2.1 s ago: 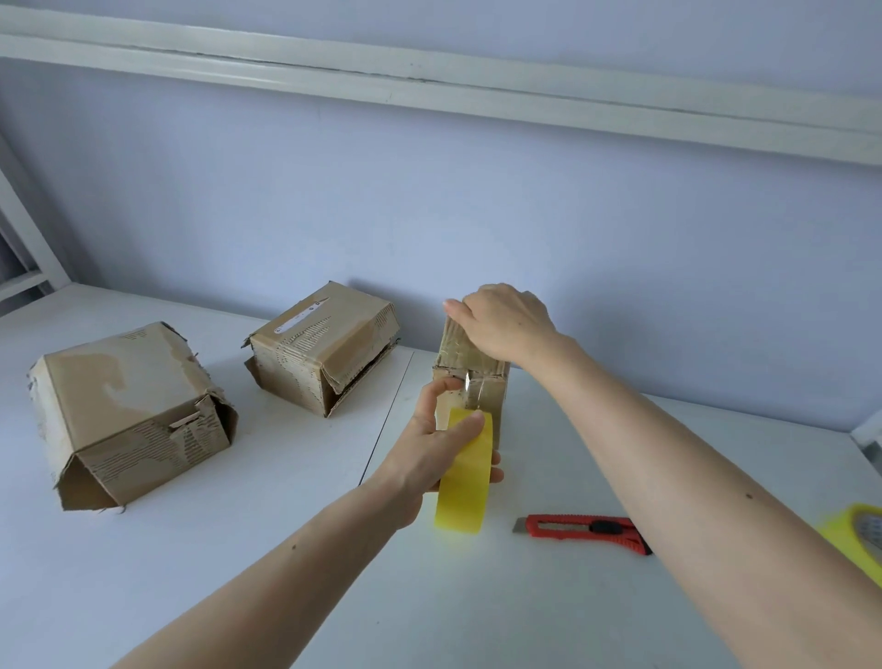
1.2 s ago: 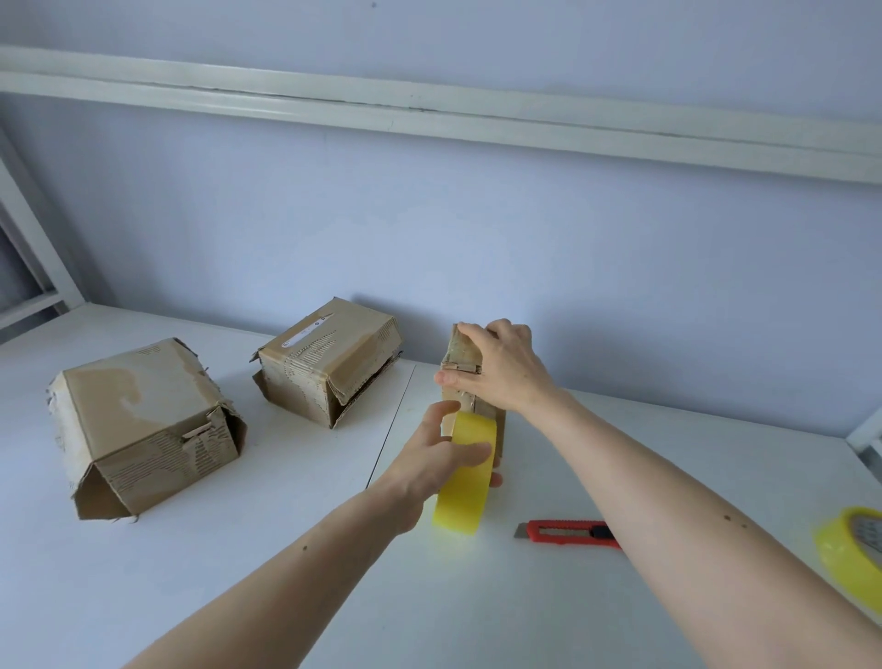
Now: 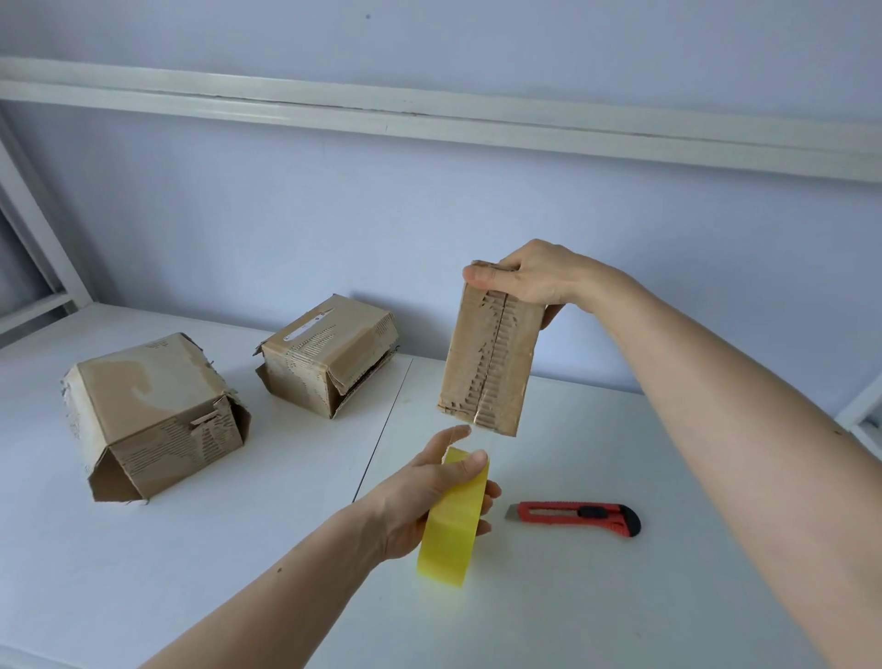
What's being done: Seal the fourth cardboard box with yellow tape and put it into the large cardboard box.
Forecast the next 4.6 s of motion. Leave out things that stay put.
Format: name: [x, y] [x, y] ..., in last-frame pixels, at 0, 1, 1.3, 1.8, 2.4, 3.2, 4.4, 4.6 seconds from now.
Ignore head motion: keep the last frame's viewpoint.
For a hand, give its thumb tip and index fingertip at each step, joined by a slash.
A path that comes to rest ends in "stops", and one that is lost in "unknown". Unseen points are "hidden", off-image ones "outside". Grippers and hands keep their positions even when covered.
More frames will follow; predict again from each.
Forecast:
small narrow cardboard box: [491, 352] [488, 414] [473, 387] [477, 392] [481, 391] [500, 380] [538, 383] [538, 383]
yellow tape roll: [453, 516] [481, 526] [474, 517] [468, 508] [467, 486] [469, 496] [479, 469] [478, 470]
left hand: [493, 464]/[479, 435] [515, 445]/[513, 470] [501, 434]/[511, 462] [498, 465]/[509, 467] [496, 451]/[510, 454] [500, 445]/[492, 423] [503, 416]/[494, 395] [500, 424]/[494, 395]
right hand: [464, 269]/[488, 302] [447, 363]/[468, 363] [466, 392]/[455, 388] [485, 360]/[465, 379] [457, 380]/[457, 363] [475, 340]/[488, 368] [543, 498]/[548, 482] [552, 520]/[552, 503]

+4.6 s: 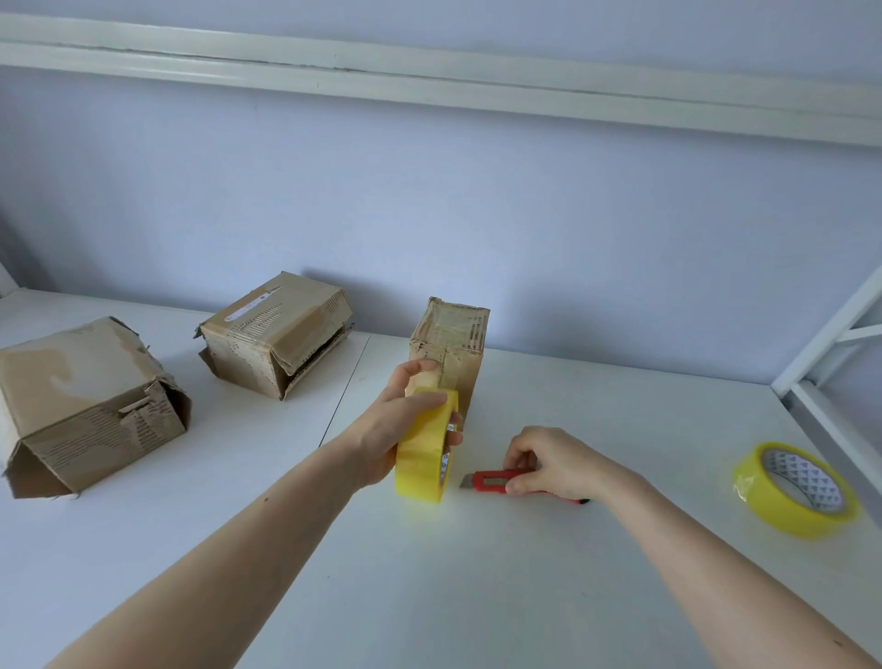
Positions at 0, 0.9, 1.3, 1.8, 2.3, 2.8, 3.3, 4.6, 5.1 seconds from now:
small narrow cardboard box: [449, 349] [449, 349] [449, 349] [438, 352] [452, 360] [439, 363] [440, 365] [477, 395] [477, 397]
yellow tape roll: [426, 444] [425, 446] [425, 446] [418, 448] [412, 467] [402, 460] [401, 460] [385, 441] [386, 439]
red utility knife: [521, 484] [515, 422] [522, 483] stops
left hand: [447, 397]/[442, 368] [449, 399]/[443, 361] [449, 398]/[442, 360] [440, 397]/[436, 393] [438, 420]/[432, 408] [428, 415]/[423, 404] [431, 412]/[426, 406] [407, 397]/[402, 393] [406, 396]/[401, 391]
right hand: [505, 489]/[505, 472] [512, 418]/[507, 409] [473, 354]/[489, 331] [434, 347]/[435, 310] [453, 336]/[453, 302] [434, 343]/[443, 310] [438, 346]/[443, 298] [455, 344]/[476, 358] [445, 339]/[465, 337]

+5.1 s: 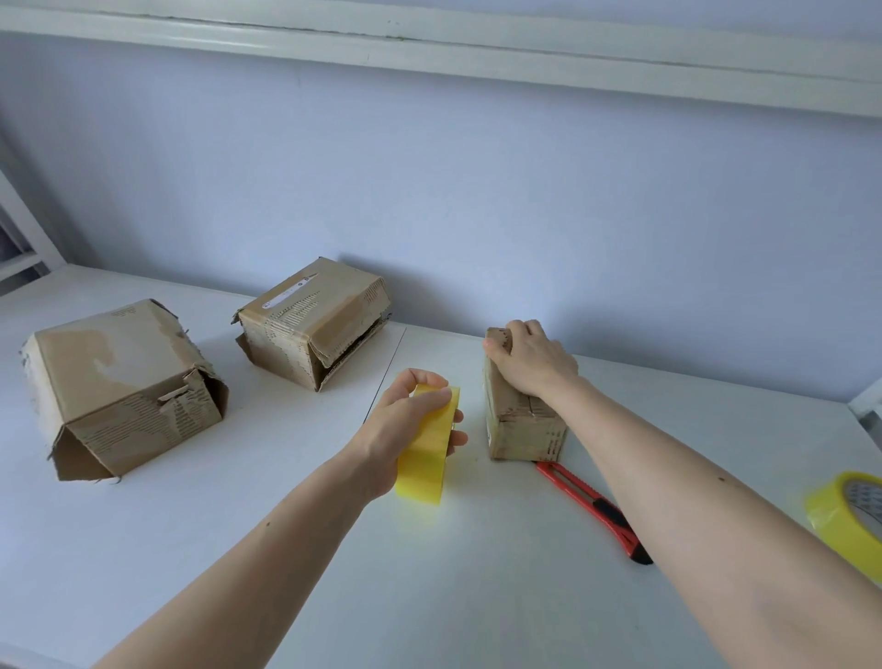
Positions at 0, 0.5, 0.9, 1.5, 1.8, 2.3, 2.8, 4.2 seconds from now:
small narrow cardboard box: [524, 403] [511, 394] [513, 422] [509, 390] [497, 372] [501, 395] stops
yellow tape roll: [427, 444] [426, 448] [426, 448] [424, 453] [424, 451] [423, 452] [429, 444] [352, 502]
left hand: [449, 399]/[444, 395] [448, 401]/[443, 396] [450, 402]/[445, 399] [448, 406]/[443, 403] [447, 405]/[441, 401] [447, 405]/[442, 399] [427, 370]/[449, 398] [415, 537]/[395, 446]
right hand: [489, 338]/[508, 335] [496, 317]/[512, 332] [479, 330]/[513, 362] [481, 347]/[480, 346] [484, 373]/[507, 360] [476, 377]/[486, 345] [468, 370]/[468, 360] [432, 472]/[454, 465]

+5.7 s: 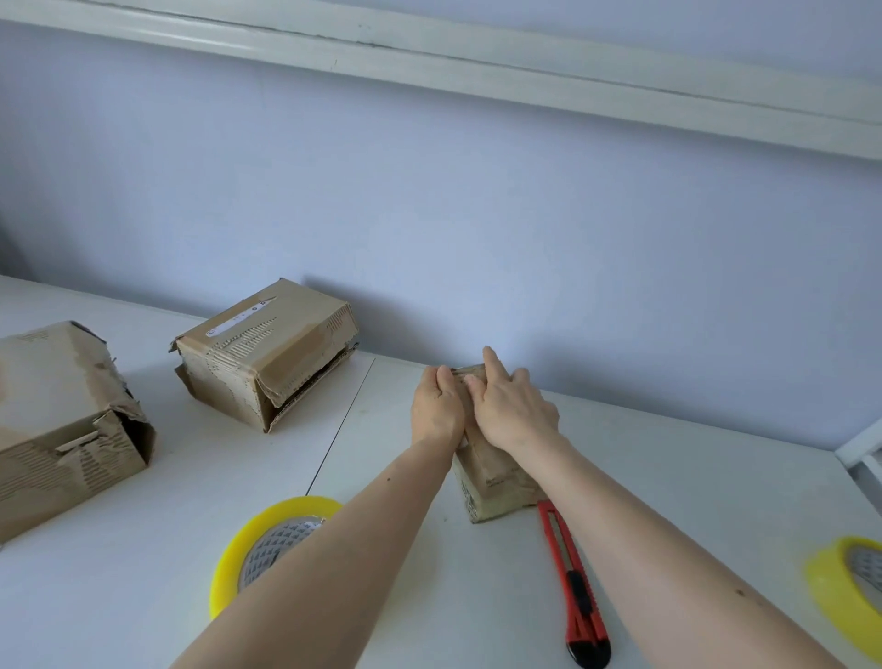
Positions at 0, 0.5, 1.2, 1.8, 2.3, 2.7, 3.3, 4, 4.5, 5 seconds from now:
small narrow cardboard box: [492, 455] [490, 421] [467, 466] [468, 463] [456, 465] [457, 471] [460, 473] [465, 440] [462, 451] [463, 455]
left hand: [441, 370]/[456, 389] [418, 330]/[470, 356] [437, 370]/[457, 392] [443, 360]/[463, 386] [429, 382]/[418, 363] [427, 385]/[440, 386] [431, 388]/[447, 391] [418, 339]/[448, 357] [423, 357]/[444, 374] [429, 364]/[440, 383]
right hand: [473, 370]/[489, 347] [492, 380]/[515, 380] [477, 353]/[480, 379] [476, 344]/[492, 379] [496, 426]/[510, 416] [452, 402]/[499, 384] [460, 374]/[485, 395] [513, 345]/[507, 371] [462, 352]/[481, 368] [457, 333]/[475, 378]

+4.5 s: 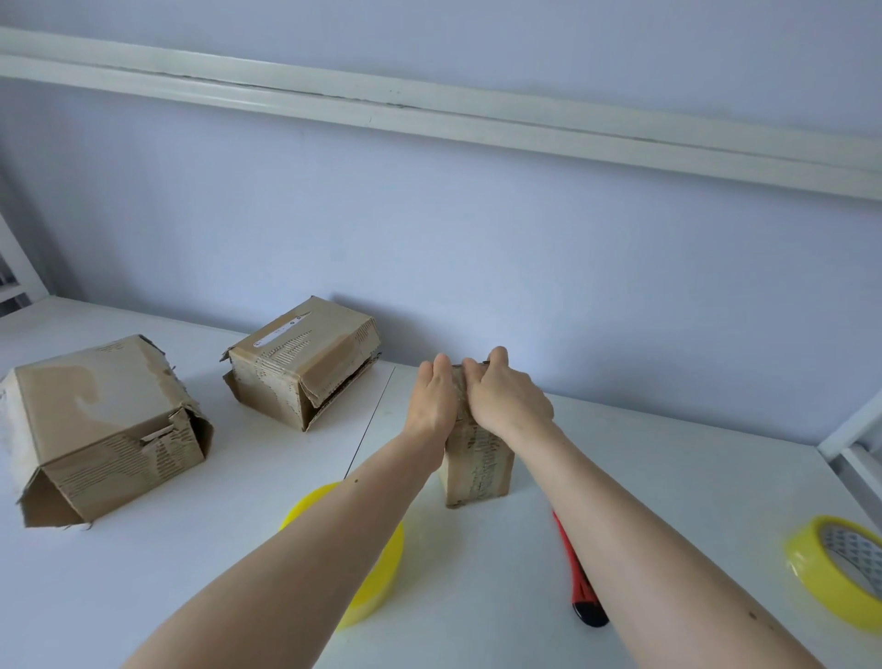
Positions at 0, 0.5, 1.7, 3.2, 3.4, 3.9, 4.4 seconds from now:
small narrow cardboard box: [478, 439] [480, 442] [479, 471] [437, 444] [340, 462] outside hidden
left hand: [443, 360]/[460, 375] [448, 366]/[458, 382] [455, 401]/[463, 397] [386, 358]/[408, 370] [258, 375]/[300, 383] outside unknown
right hand: [476, 356]/[492, 370] [471, 340]/[486, 379] [482, 414]/[524, 400] [436, 359]/[431, 364] [316, 361]/[311, 359] outside unknown

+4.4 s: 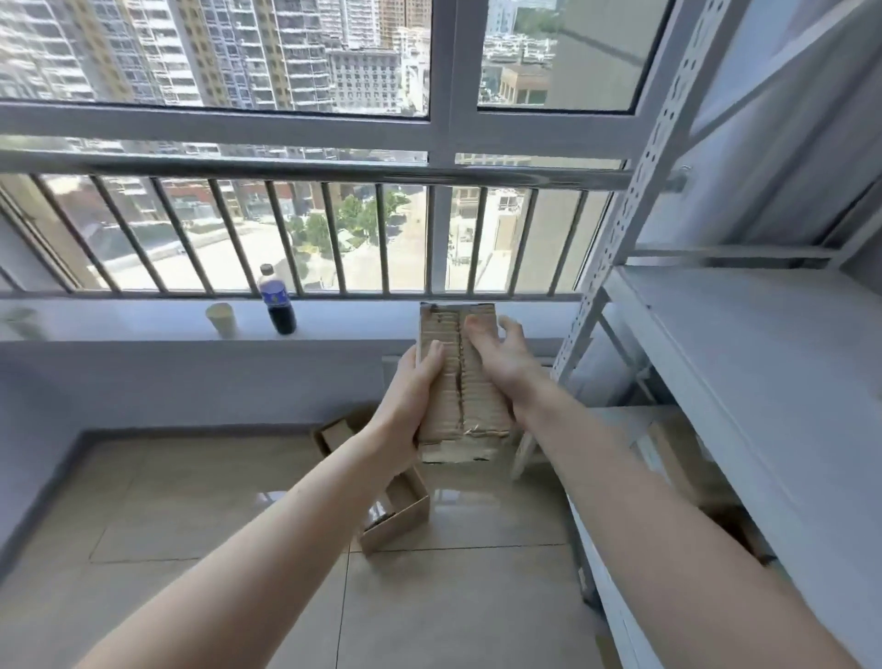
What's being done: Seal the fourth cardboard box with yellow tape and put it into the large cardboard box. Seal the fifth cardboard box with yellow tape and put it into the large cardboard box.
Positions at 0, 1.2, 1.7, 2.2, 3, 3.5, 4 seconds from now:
small narrow cardboard box: [462, 382] [380, 436] [373, 429] [368, 429] [367, 416] hidden hidden
left hand: [444, 344]/[455, 350] [376, 431]/[374, 438] [373, 425]/[363, 427] [367, 427]/[360, 430] [357, 408]/[349, 413] [398, 339]/[393, 343] [532, 312]/[524, 315]
right hand: [467, 313]/[493, 317] [383, 428]/[386, 430] [385, 429]/[387, 434] [377, 426]/[384, 427] [388, 411]/[390, 408] [416, 339]/[417, 340] [543, 320]/[549, 318]

